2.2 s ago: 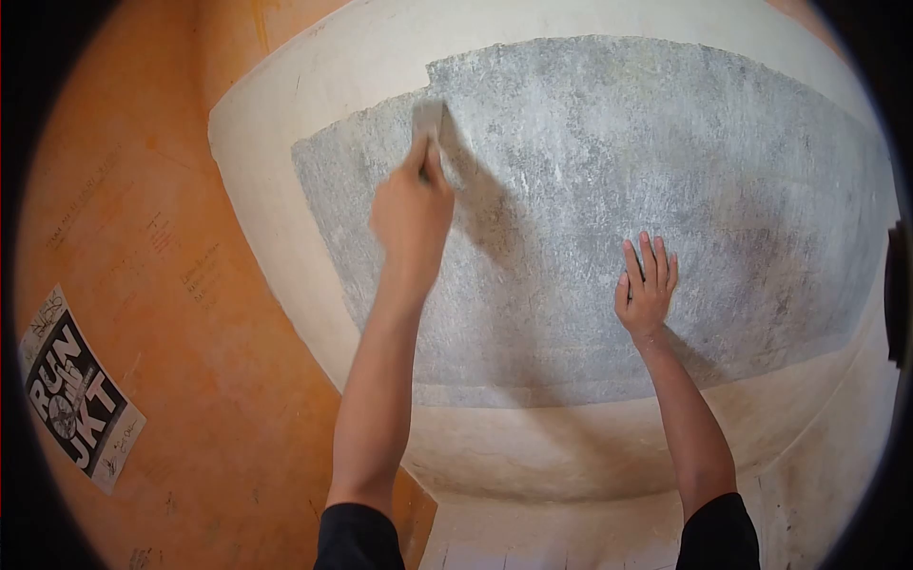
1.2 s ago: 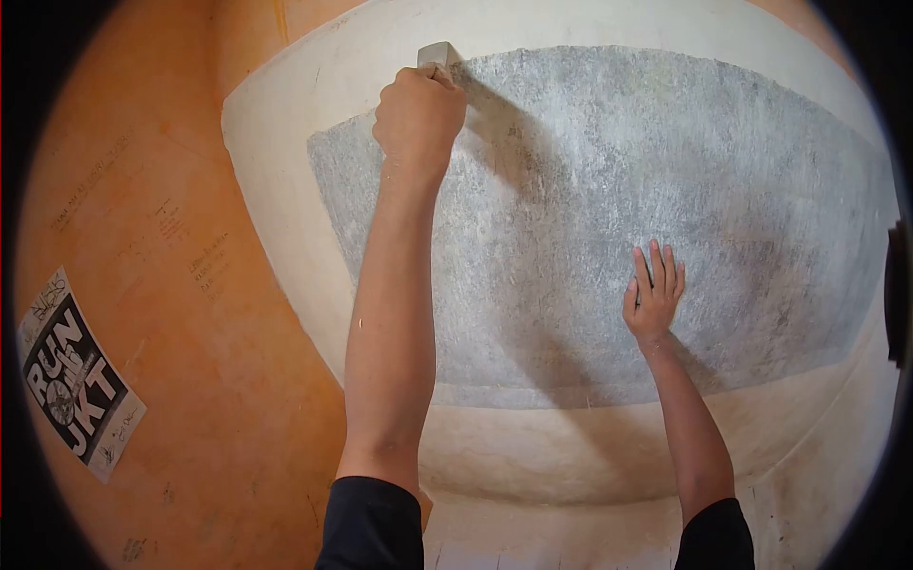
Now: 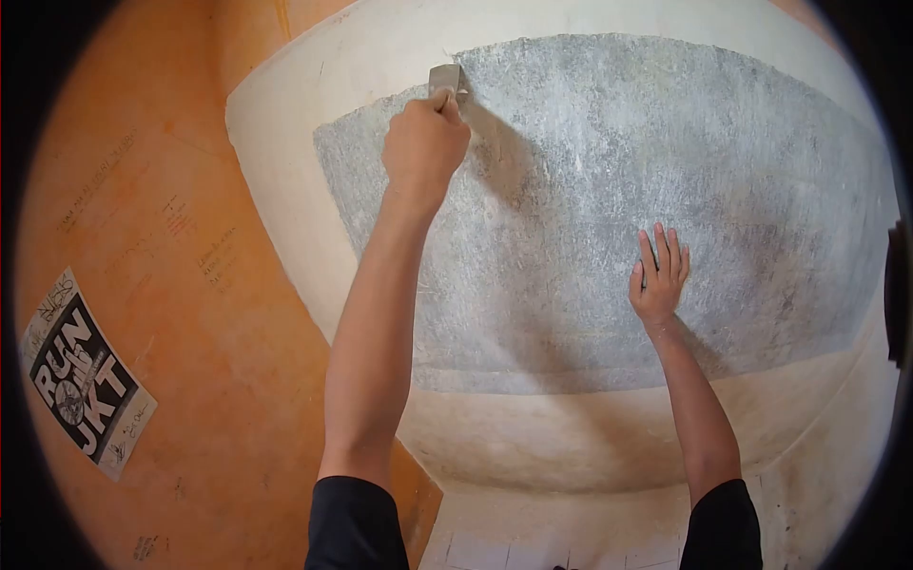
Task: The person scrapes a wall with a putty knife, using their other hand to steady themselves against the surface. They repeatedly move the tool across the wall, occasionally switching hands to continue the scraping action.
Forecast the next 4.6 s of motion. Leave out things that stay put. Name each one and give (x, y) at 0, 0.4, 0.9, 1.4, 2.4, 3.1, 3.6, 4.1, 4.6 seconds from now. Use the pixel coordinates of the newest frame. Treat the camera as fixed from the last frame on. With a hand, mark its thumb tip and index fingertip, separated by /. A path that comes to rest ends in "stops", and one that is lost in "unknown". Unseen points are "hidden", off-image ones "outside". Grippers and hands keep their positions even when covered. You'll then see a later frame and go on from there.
metal putty knife with green handle: (444, 91) (441, 89) (443, 89) (452, 102) (463, 101) (457, 117) (453, 92) (489, 313) (499, 367)
left hand: (455, 108)/(449, 103) (451, 96)/(445, 91) (456, 102)/(449, 96) (461, 112)/(454, 105) (475, 115)/(464, 109) (464, 132)/(458, 121) (464, 105)/(456, 97) (500, 334)/(487, 314) (508, 380)/(493, 364)
right hand: (641, 262)/(642, 233) (641, 262)/(643, 233) (641, 263)/(643, 233) (641, 263)/(642, 233) (642, 264)/(642, 235) (642, 264)/(643, 234) (643, 265)/(642, 235) (638, 264)/(644, 236) (628, 291)/(640, 252)

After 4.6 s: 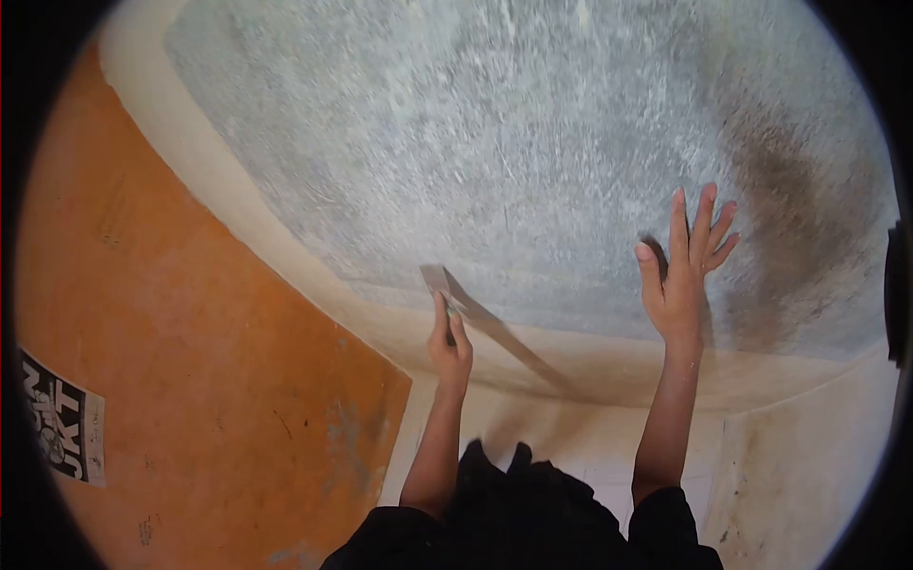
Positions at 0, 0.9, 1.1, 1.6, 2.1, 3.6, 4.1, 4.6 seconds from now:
metal putty knife with green handle: (444, 298) (373, 246) (325, 208) (241, 36) hidden (213, 24) outside (186, 7)
left hand: (454, 316)/(436, 292) (382, 284)/(366, 254) (332, 245)/(314, 205) (245, 61)/(247, 28) unknown
right hand: (638, 244)/(671, 191) (629, 256)/(674, 212) (618, 270)/(666, 230) (615, 267)/(663, 234) (608, 272)/(654, 235) (627, 275)/(652, 245) stops

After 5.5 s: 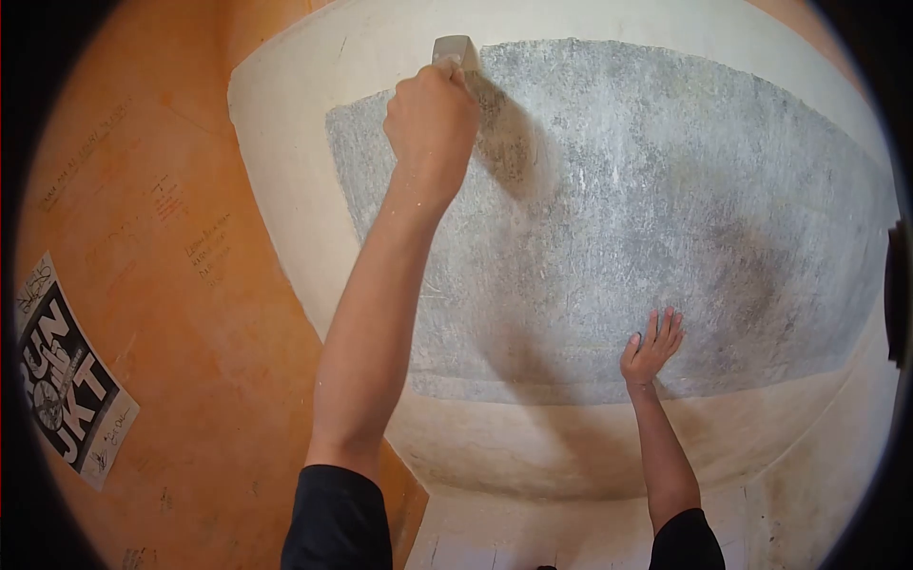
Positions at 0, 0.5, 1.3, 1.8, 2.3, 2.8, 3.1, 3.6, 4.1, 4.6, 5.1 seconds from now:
metal putty knife with green handle: (452, 64) (467, 123) (484, 107) (498, 92) (498, 90) (491, 91) (491, 71) (466, 83) (443, 74) (445, 108) (459, 96)
left hand: (461, 75)/(452, 69) (468, 133)/(462, 125) (487, 113)/(475, 109) (500, 105)/(489, 101) (504, 93)/(487, 94) (496, 98)/(487, 94) (505, 89)/(489, 89) (476, 96)/(462, 94) (451, 87)/(444, 82) (447, 118)/(445, 113) (462, 107)/(457, 102)

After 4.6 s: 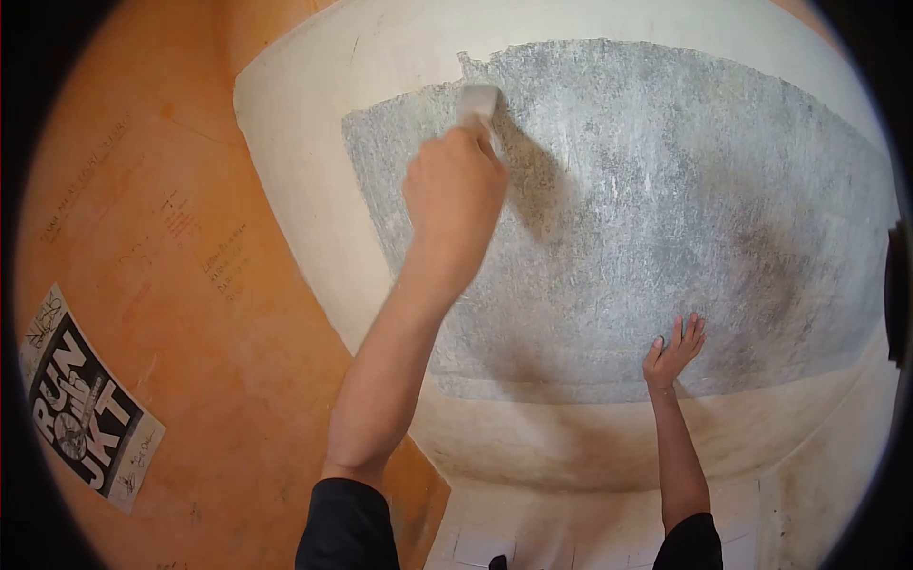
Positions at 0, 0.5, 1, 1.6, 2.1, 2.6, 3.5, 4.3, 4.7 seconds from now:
metal putty knife with green handle: (475, 115) (489, 104) (499, 98) (513, 83) (513, 75) (502, 71) (547, 85) (490, 93) (483, 85)
left hand: (478, 127)/(473, 121) (494, 116)/(487, 108) (510, 118)/(498, 111) (525, 107)/(515, 102) (529, 94)/(516, 89) (520, 93)/(505, 88) (550, 101)/(539, 87) (506, 118)/(493, 100) (502, 126)/(484, 103)

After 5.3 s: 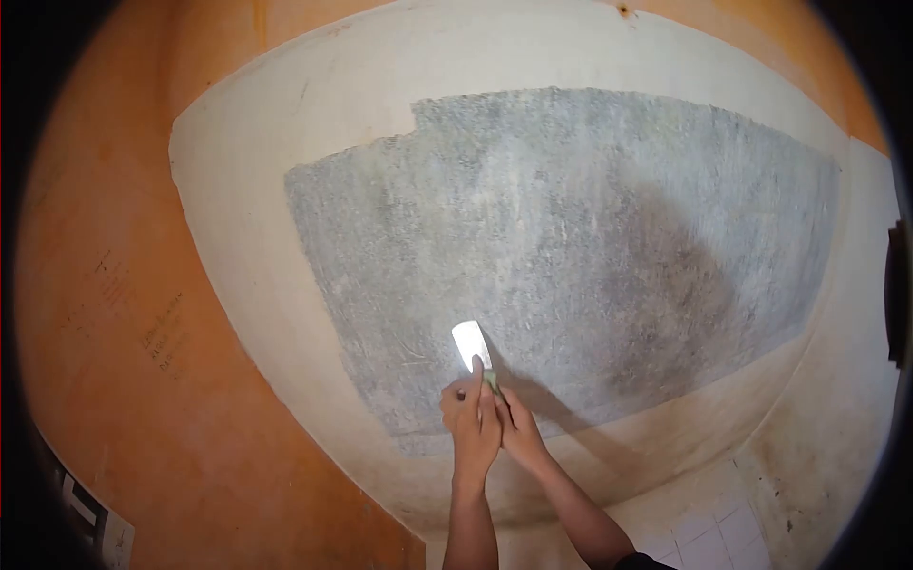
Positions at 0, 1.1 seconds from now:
metal putty knife with green handle: (478, 361) (423, 191)
left hand: (483, 394)/(469, 366) (366, 418)/(339, 409)
right hand: (493, 403)/(487, 394) (441, 218)/(434, 185)

